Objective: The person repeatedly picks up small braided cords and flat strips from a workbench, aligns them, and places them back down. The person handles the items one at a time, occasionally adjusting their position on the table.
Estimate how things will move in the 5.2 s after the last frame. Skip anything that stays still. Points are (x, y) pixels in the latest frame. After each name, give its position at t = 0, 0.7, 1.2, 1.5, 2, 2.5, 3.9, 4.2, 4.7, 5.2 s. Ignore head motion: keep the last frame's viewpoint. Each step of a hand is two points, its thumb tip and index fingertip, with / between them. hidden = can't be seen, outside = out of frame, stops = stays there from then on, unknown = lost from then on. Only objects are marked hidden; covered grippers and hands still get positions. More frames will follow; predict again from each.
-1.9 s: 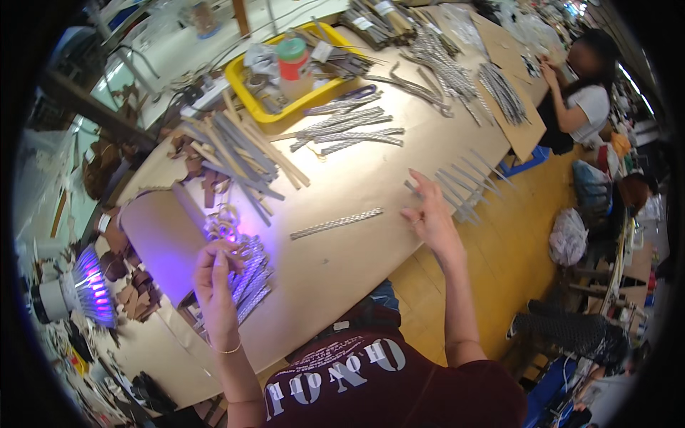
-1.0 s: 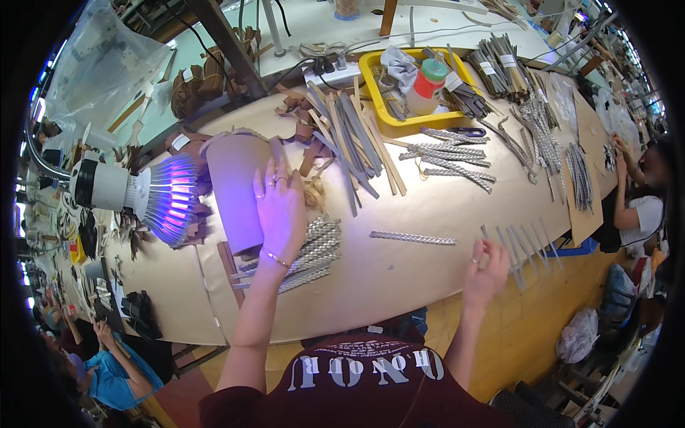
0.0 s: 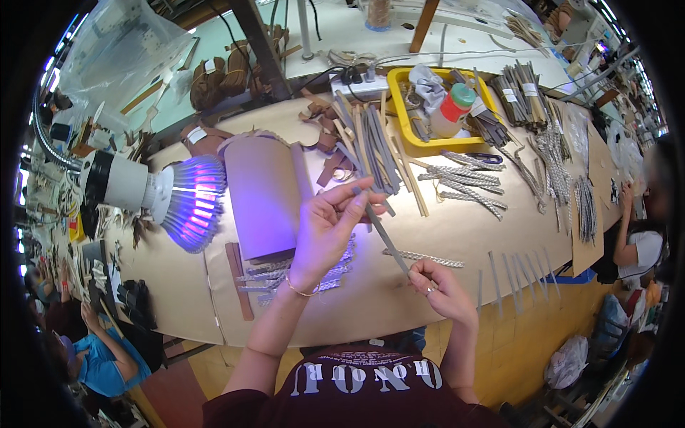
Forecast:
flat grey adhesive strip: (387, 240) (395, 245) (404, 255) (405, 255) (409, 257) (387, 254) (396, 276) (387, 277) (386, 276) (384, 255)
left hand: (362, 195)/(368, 176) (382, 260)/(400, 234) (390, 267)/(408, 234) (385, 271)/(407, 238) (388, 278)/(413, 240) (352, 238)/(357, 223) (386, 279)/(398, 268) (371, 280)/(385, 270) (373, 281)/(385, 272) (374, 278)/(387, 262)
right hand: (409, 274)/(411, 280) (399, 273)/(399, 266) (405, 267)/(406, 263) (405, 270)/(408, 266) (405, 270)/(409, 267) (427, 255)/(431, 249) (399, 285)/(401, 269) (398, 293)/(392, 283) (395, 285)/(389, 282) (395, 278)/(394, 269)

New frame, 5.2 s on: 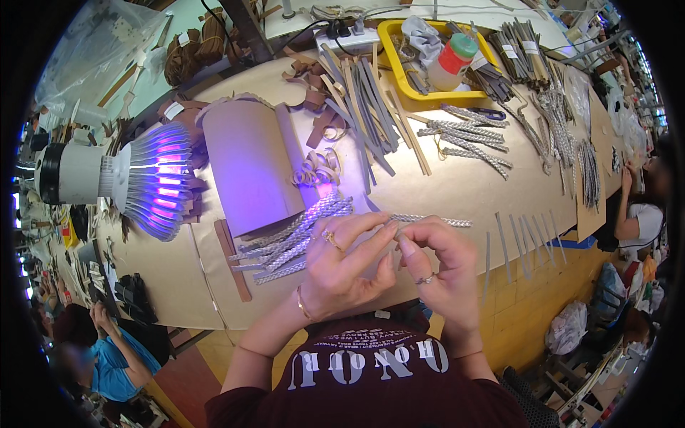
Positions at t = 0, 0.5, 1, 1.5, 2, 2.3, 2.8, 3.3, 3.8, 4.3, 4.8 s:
flat grey adhesive strip: (387, 220) (394, 229) (392, 226) (383, 216) (368, 217) (299, 235) (287, 287) (351, 286) (448, 294) (458, 281) (463, 277)
tan backing paper strip: hidden hidden hidden hidden (387, 228) (432, 191) (320, 166) hidden hidden hidden hidden
left hand: (378, 247)/(393, 228) (378, 245)/(391, 230) (379, 243)/(392, 226) (380, 238)/(385, 223) (348, 214)/(352, 198) (182, 271)/(200, 254) (233, 350)/(247, 321) (340, 288)/(333, 262) (437, 289)/(444, 280) (447, 286)/(463, 257) (452, 287)/(468, 264)
right hand: (401, 246)/(400, 235) (400, 248)/(395, 239) (399, 245)/(396, 237) (394, 239)/(395, 233) (405, 241)/(402, 238) (473, 183)/(466, 182) (312, 194)/(315, 169) (468, 216)/(478, 195) (438, 301)/(443, 293) (462, 265)/(453, 278) (474, 224)/(478, 219)

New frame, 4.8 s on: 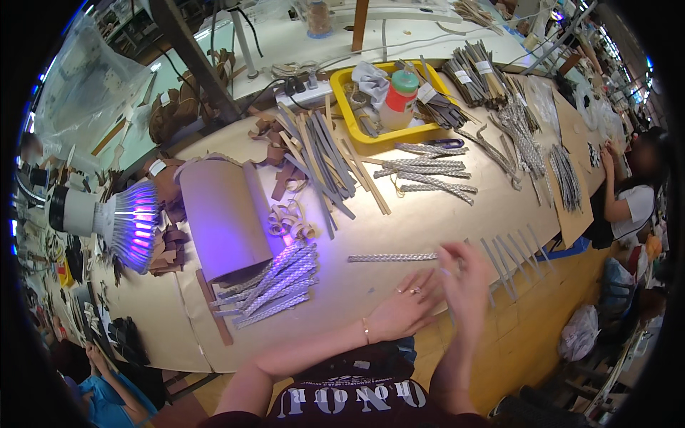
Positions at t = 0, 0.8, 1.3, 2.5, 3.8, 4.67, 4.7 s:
flat grey adhesive strip: hidden (356, 188) (315, 218) (331, 246) (253, 266) (361, 267) (365, 263)
left hand: (433, 319)/(446, 295) (356, 261)/(361, 249) (303, 209)/(311, 190) (334, 253)/(339, 228) (184, 291)/(189, 274) (354, 329)/(358, 325) (360, 331)/(366, 326)
right hand: (439, 254)/(445, 248) (381, 210)/(387, 208) (375, 249)/(366, 244) (341, 271)/(339, 264) (477, 194)/(470, 196) (374, 262)/(369, 245) (384, 270)/(374, 257)

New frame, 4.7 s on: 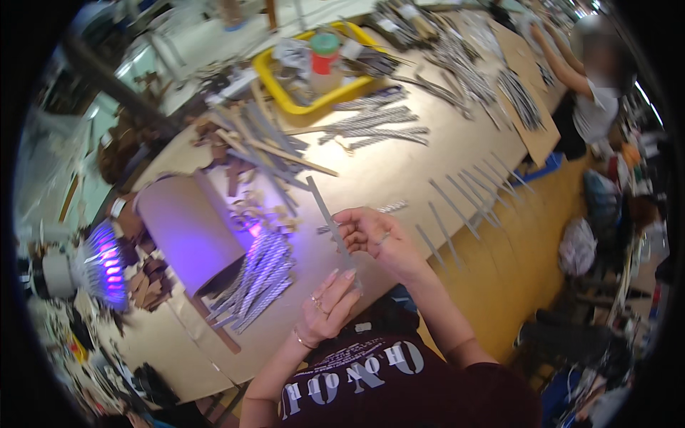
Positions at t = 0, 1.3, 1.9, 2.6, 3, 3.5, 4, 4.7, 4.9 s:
flat grey adhesive strip: (332, 227) (431, 247) stops
flat grey adhesive strip: hidden hidden hidden (293, 99) (290, 220) (270, 216) (267, 220) (303, 230) (301, 235)
left hand: (351, 296)/(355, 289) (411, 243)/(409, 208) (357, 250)/(347, 220) (310, 236)/(303, 217) (259, 213)/(259, 190) (299, 243)/(297, 219) (300, 246)/(299, 221) (306, 250)/(297, 212) (298, 244)/(296, 211)
right hand: (352, 229)/(339, 218) (433, 202)/(440, 192) (360, 174)/(368, 164) (304, 120)/(309, 122) (317, 232)/(323, 229) (312, 253)/(310, 246) (316, 251)/(313, 247) (310, 241)/(307, 230) (308, 242)/(303, 231)

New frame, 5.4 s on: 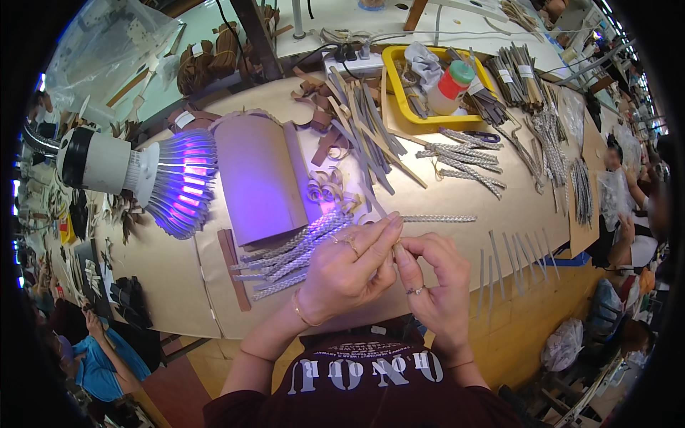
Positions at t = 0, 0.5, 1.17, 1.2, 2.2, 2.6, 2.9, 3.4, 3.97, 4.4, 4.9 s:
flat grey adhesive strip: (385, 223) (388, 229) (388, 235) (388, 235) (389, 256) (382, 256) (387, 247) (522, 284) (477, 290) stops
flat grey adhesive strip: hidden hidden hidden hidden hidden hidden hidden (392, 156) (392, 156) (392, 156) (380, 139)
tan backing paper strip: hidden hidden hidden hidden hidden hidden (384, 249) (307, 153) (315, 178) (318, 182) hidden
left hand: (381, 249)/(396, 218) (379, 252)/(396, 224) (379, 254)/(397, 226) (379, 254)/(397, 227) (378, 252)/(390, 235) (368, 230)/(389, 237) (369, 228)/(383, 240) (285, 160)/(292, 153) (315, 187)/(304, 186) (321, 196)/(317, 180) (333, 221)/(332, 202)
right hand: (396, 255)/(398, 245) (398, 256)/(396, 250) (400, 253)/(396, 250) (400, 253)/(396, 250) (389, 270)/(393, 263) (386, 282)/(404, 235) (386, 277)/(388, 261) (522, 299)/(516, 297) (466, 269)/(476, 280) (494, 258)/(501, 270) (397, 167)/(403, 166)

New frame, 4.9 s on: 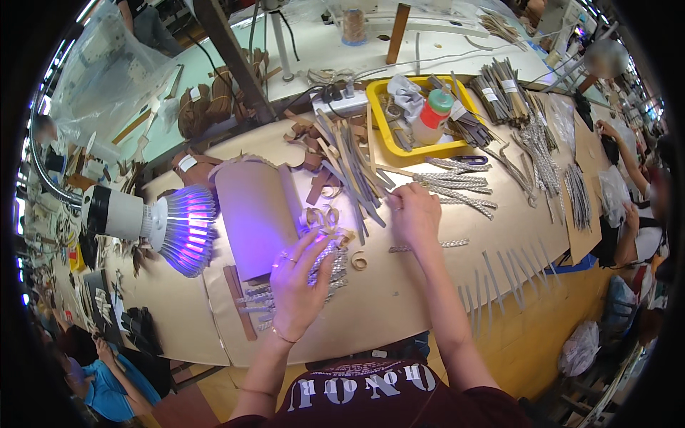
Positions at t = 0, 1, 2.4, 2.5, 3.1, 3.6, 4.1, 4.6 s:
flat grey adhesive strip: (369, 174) (358, 255) (362, 269) (364, 282) (497, 334) (455, 311) (461, 313) (461, 313)
tan backing paper strip: hidden hidden (361, 270) (367, 284) (315, 210) (322, 210) hidden hidden
left hand: (327, 256)/(324, 239) (369, 280)/(380, 259) (350, 261)/(364, 268) (356, 267)/(372, 277) (284, 203)/(291, 191) (329, 220)/(322, 202) (360, 248)/(355, 244) (359, 259)/(357, 253)
right hand: (389, 199)/(394, 197) (386, 295)/(384, 289) (379, 323)/(393, 304) (380, 317)/(394, 290) (517, 353)/(520, 351) (445, 302)/(458, 306) (407, 226)/(418, 218) (396, 210)/(401, 217)

